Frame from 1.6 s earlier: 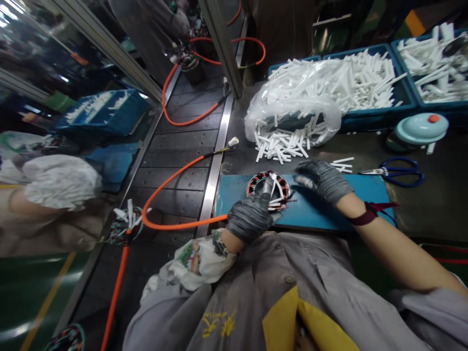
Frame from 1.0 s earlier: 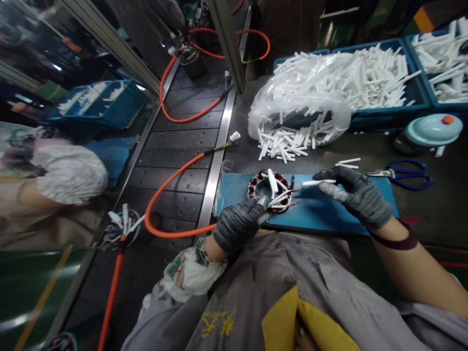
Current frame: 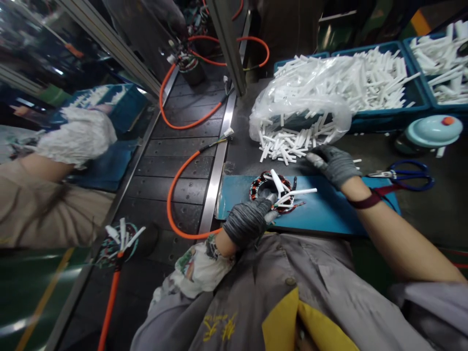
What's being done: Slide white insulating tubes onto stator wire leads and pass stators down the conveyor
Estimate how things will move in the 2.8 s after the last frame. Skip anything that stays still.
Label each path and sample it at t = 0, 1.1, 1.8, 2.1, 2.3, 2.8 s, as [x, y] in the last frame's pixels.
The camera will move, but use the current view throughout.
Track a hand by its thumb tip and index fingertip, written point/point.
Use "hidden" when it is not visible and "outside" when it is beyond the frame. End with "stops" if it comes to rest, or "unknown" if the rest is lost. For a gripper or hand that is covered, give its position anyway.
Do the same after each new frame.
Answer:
stator with orange cable: [271, 194] [272, 195] [272, 195] [281, 204] [288, 203] [244, 202]
white insulating tube: [304, 191] [304, 187] [304, 186] [317, 209] [326, 223] [272, 192]
white insulating tube: hidden [298, 209] [300, 205] [309, 226] [314, 232] [266, 207]
left hand: [277, 213]/[274, 196] [279, 215]/[283, 205] [285, 217]/[279, 192] [287, 225]/[290, 216] [292, 231]/[298, 224] [255, 215]/[260, 196]
right hand: [304, 159]/[305, 159] [309, 214]/[297, 208] unknown

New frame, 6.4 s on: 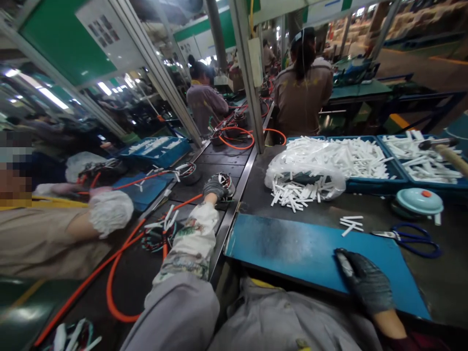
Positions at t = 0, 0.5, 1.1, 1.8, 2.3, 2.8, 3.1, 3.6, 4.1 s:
stator with orange cable: hidden [237, 219] [292, 242] [287, 246] [287, 249] [290, 249] [289, 249] [294, 250] [293, 248]
right hand: [338, 257]/[336, 253] [339, 258]/[339, 253] [324, 251]/[314, 237] [294, 245]/[293, 243] [290, 248]/[295, 247] [292, 244]/[297, 249] [289, 246]/[295, 248] [308, 244]/[303, 242] [309, 240]/[309, 238]

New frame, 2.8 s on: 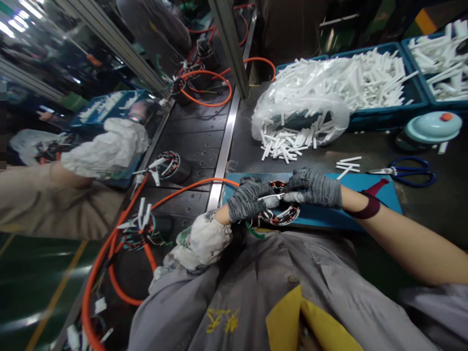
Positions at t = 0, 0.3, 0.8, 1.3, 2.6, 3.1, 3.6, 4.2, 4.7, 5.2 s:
stator with orange cable: [279, 204] [278, 204] [283, 204] [283, 202] [274, 189] stops
white insulating tube: hidden hidden hidden hidden [309, 164] [296, 178] [296, 179] [311, 176] [310, 176] [295, 180]
left hand: [278, 201]/[280, 201] [280, 200]/[275, 199] [294, 198]/[283, 196] [294, 195]/[287, 191] [273, 204]/[273, 191] [279, 190]/[274, 191] [282, 189]/[284, 184] stops
right hand: [283, 197]/[289, 200] [280, 198]/[287, 199] [300, 194]/[295, 193] [301, 191]/[302, 188] [313, 163]/[311, 160] [302, 179]/[294, 177] [297, 180]/[291, 181] [308, 178]/[307, 175] [307, 182]/[310, 176] [300, 181]/[294, 183]

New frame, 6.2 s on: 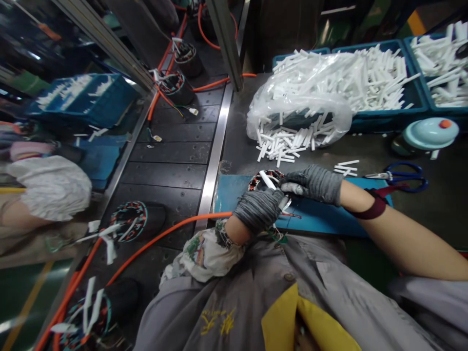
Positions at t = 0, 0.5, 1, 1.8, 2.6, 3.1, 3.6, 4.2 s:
stator with orange cable: [268, 192] [270, 200] [270, 202] [272, 202] [271, 200] [272, 198] [272, 197] [265, 197]
white insulating tube: hidden hidden hidden hidden [298, 209] [286, 215] [291, 214] [290, 213]
left hand: [282, 201]/[278, 195] [279, 208]/[276, 194] [276, 211]/[278, 195] [272, 213]/[278, 203] [273, 215]/[278, 203] [271, 214]/[276, 205] [263, 216]/[265, 198] [266, 217]/[265, 205]
right hand: [282, 187]/[279, 190] [298, 190]/[288, 181] [292, 187]/[284, 182] [300, 156]/[298, 154] [303, 218]/[292, 213] [289, 212]/[297, 237] [309, 201]/[296, 211] [325, 211]/[317, 207]

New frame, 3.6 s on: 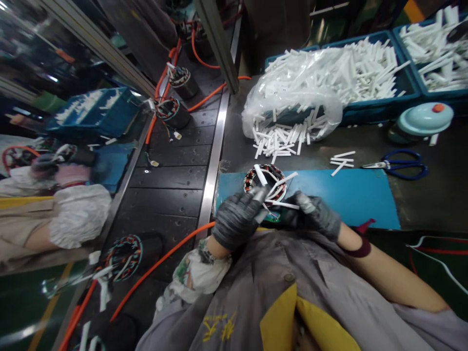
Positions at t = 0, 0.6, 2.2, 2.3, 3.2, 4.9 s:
stator with orange cable: [265, 187] [254, 189] [95, 189] stops
stator with orange cable: [173, 112] [173, 112] hidden [172, 136] [254, 185] [250, 168]
right hand: [304, 191]/[294, 203] [323, 202]/[316, 199] [321, 207]/[310, 203] [321, 207]/[310, 203] [294, 200]/[287, 195] [248, 202]/[246, 184]

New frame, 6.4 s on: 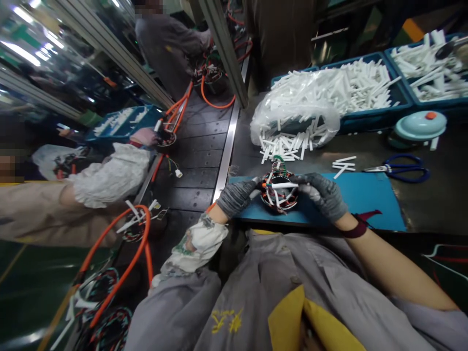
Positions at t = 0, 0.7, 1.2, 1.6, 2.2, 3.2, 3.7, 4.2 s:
stator with orange cable: [280, 192] [283, 196] [281, 198] [281, 200] [282, 199] [271, 191] [271, 191] [266, 191]
left hand: [257, 191]/[261, 181] [280, 186]/[274, 172] [276, 193]/[277, 185] [274, 199]/[275, 185] [277, 196]/[276, 189] [276, 208]/[266, 180] [272, 199]/[261, 179] [269, 207]/[265, 183]
right hand: [299, 183]/[289, 180] [295, 172]/[283, 170] [284, 188]/[281, 187] [277, 194]/[281, 195] [281, 192]/[280, 190] [306, 178]/[299, 174] unknown

